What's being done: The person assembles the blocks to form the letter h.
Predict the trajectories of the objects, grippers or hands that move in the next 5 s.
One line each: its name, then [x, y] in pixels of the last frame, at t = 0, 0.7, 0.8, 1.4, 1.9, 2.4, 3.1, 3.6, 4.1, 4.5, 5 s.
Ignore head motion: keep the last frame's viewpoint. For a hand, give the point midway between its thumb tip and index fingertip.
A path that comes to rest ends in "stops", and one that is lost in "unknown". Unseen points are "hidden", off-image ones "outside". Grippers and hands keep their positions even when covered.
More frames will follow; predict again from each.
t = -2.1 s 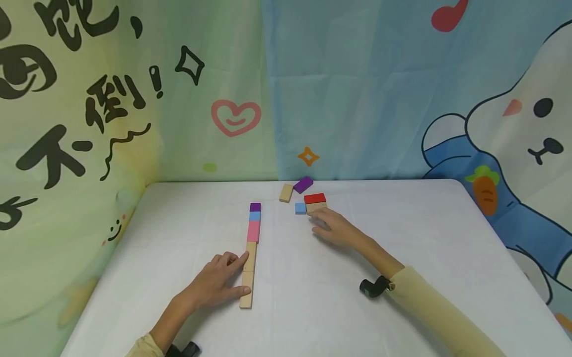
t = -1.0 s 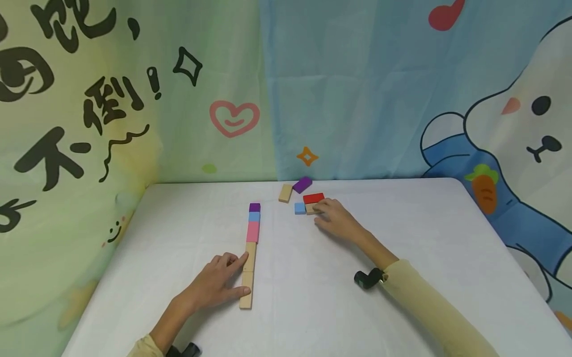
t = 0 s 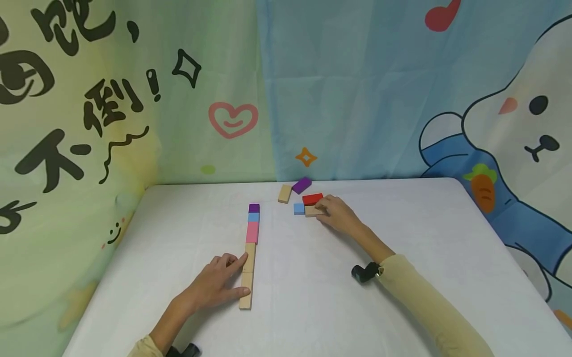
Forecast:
plain wooden block: [315, 211] [317, 207] [315, 207] [291, 218] [276, 232] [270, 237] stops
right hand: [322, 211] [324, 207] [323, 207] [300, 218] [284, 231] [277, 236] [277, 236] [277, 236] [280, 234] [302, 231] [314, 217]

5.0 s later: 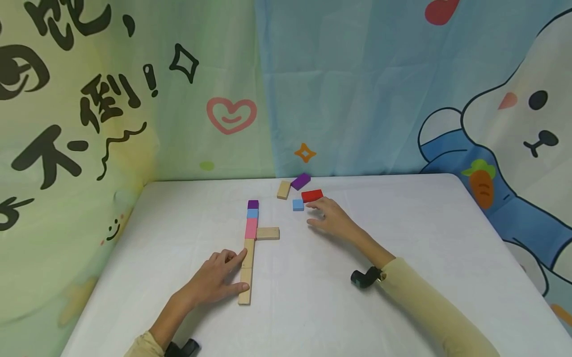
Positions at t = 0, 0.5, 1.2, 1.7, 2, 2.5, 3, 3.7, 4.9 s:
red block: [312, 195] [312, 195] [313, 197] [310, 196] [297, 226] [292, 232] stops
light blue square block: [298, 205] [298, 205] [298, 205] [298, 205] [298, 205] [298, 205] [298, 205] [298, 205] [297, 232]
right hand: [313, 213] [319, 198] [322, 195] [319, 198] [306, 225] [301, 231] [299, 231] [304, 211] [304, 232]

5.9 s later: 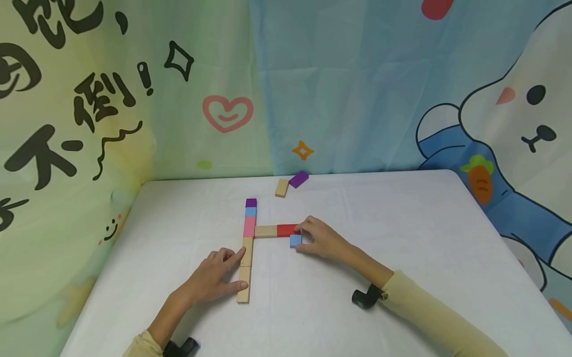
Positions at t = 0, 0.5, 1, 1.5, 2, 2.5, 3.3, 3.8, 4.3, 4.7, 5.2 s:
long purple block: [299, 178] [299, 178] [299, 178] [299, 178] [298, 178] [299, 178] [300, 259] stops
right hand: [302, 239] [302, 239] [308, 214] [312, 181] [306, 180] [306, 182] [307, 256] [304, 257] [304, 257] [302, 257] [298, 230]

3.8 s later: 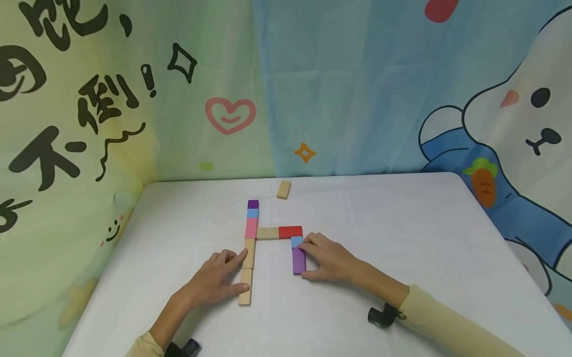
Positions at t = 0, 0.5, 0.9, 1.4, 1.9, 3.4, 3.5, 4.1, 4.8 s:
right hand: [306, 260] [305, 259] [304, 259] [300, 232] [290, 191] [292, 190] [291, 190] [293, 190] [296, 190]

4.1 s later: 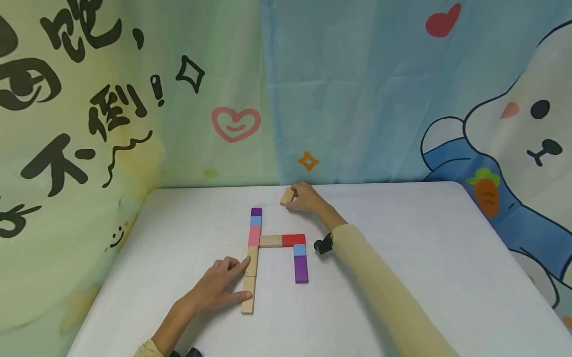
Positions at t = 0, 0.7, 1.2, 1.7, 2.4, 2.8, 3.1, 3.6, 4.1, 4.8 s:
plain wooden block: [288, 197] [293, 197] [289, 198] [289, 200] [290, 206] [291, 211] [291, 214] [295, 236] [298, 277] [304, 299]
right hand: [296, 197] [299, 197] [297, 199] [297, 201] [298, 207] [299, 211] [299, 214] [303, 236] [306, 274] [311, 295]

